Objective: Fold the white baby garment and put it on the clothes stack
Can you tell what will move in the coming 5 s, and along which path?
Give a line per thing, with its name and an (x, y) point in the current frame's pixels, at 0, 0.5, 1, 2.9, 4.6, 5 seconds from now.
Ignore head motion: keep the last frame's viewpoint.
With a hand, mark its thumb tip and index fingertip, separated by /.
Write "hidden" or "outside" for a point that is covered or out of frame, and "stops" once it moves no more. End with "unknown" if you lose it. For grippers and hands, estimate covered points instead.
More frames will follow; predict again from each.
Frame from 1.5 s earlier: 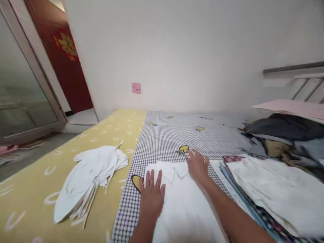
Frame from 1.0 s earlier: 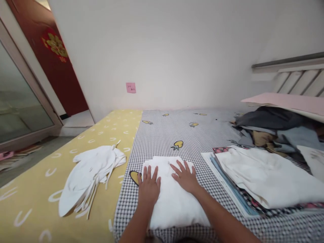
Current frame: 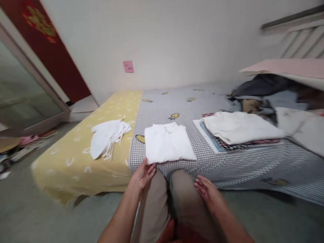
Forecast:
white collared shirt: (168, 142) (167, 143) (168, 143) (166, 161) (238, 120) (241, 117)
left hand: (146, 158)/(149, 160) (152, 155)/(150, 156) (152, 154)/(151, 155) (150, 151)/(149, 151) (237, 128)/(221, 120) (240, 127)/(231, 126)
right hand: (199, 179)/(200, 176) (191, 154)/(194, 159) (187, 156)/(186, 159) (182, 149)/(177, 145) (299, 121)/(287, 128) unknown

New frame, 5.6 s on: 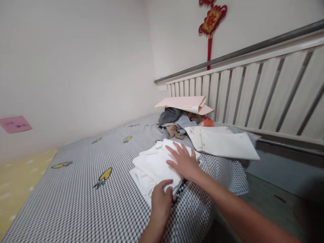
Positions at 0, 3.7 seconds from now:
white collared shirt: (165, 164) (168, 173)

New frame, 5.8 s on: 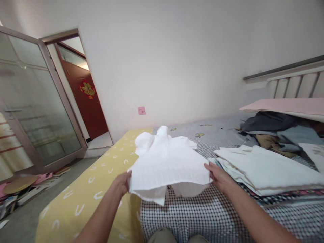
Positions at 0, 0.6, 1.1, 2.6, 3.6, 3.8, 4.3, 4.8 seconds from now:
white puff-sleeved baby garment: (167, 164) (171, 174) (172, 176) (169, 168) (171, 173) (174, 176) (174, 177) (170, 180)
left hand: (136, 165)/(135, 165) (140, 195)/(135, 190) (157, 211)/(165, 198) (163, 184)/(165, 189) (172, 221)/(173, 203) (162, 220)/(165, 211) (146, 201)/(142, 189) (132, 221)/(136, 219)
right hand: (203, 164)/(202, 161) (208, 186)/(208, 178) (201, 233)/(199, 232) (188, 194)/(185, 195) (199, 189)/(198, 181) (218, 201)/(212, 201) (203, 190)/(197, 184) (197, 198)/(193, 188)

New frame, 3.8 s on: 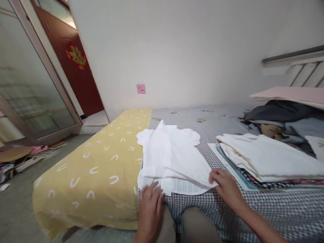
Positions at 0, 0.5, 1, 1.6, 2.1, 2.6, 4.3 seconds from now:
white puff-sleeved baby garment: (172, 157) (172, 157) (168, 159) (170, 160) (170, 160) (171, 163) (173, 157)
left hand: (158, 194)/(161, 187) (142, 177)/(138, 166) (127, 193)/(132, 192) (150, 168)/(150, 159) (148, 169)/(145, 160) (147, 169)/(145, 161) (136, 141)/(131, 144)
right hand: (215, 181)/(208, 181) (202, 171)/(196, 165) (193, 177)/(189, 168) (193, 179)/(188, 169) (201, 140)/(200, 147) (199, 141)/(206, 139) (164, 167)/(161, 159)

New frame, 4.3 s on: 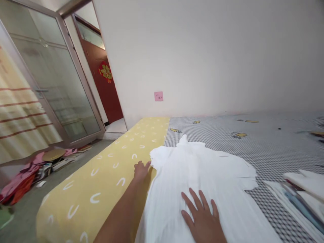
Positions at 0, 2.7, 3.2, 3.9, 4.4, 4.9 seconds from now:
white puff-sleeved baby garment: (197, 189) (210, 211) (218, 210) (221, 216) (218, 213) (214, 211)
left hand: (148, 161)/(143, 163) outside (167, 235)/(169, 241) outside outside outside
right hand: (185, 209)/(181, 193) (214, 190)/(206, 181) outside/(196, 242) outside/(199, 242) outside/(199, 237) outside/(198, 239)

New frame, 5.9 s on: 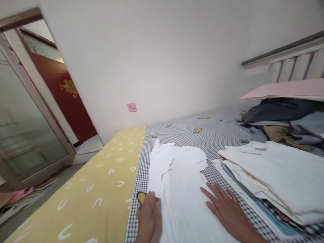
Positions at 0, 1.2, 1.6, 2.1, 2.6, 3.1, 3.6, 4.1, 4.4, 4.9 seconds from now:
white puff-sleeved baby garment: (182, 192) (182, 192) (182, 192) (183, 192) (173, 187) (181, 202) (175, 202) (174, 198) (174, 194) (175, 187)
left hand: (152, 194)/(156, 192) (173, 205)/(175, 193) (172, 204)/(172, 191) (171, 205)/(173, 192) (171, 204)/(173, 191) (172, 204)/(173, 191) (171, 204)/(172, 191) (173, 204)/(173, 192) (172, 205)/(172, 192) (176, 204)/(173, 192)
right hand: (206, 202)/(200, 188) (210, 197)/(207, 182) (224, 223)/(230, 228) (207, 166)/(205, 171) (170, 159)/(170, 152) (208, 186)/(214, 190) (204, 228)/(202, 226) outside (174, 170)/(172, 166) (176, 159)/(174, 157)

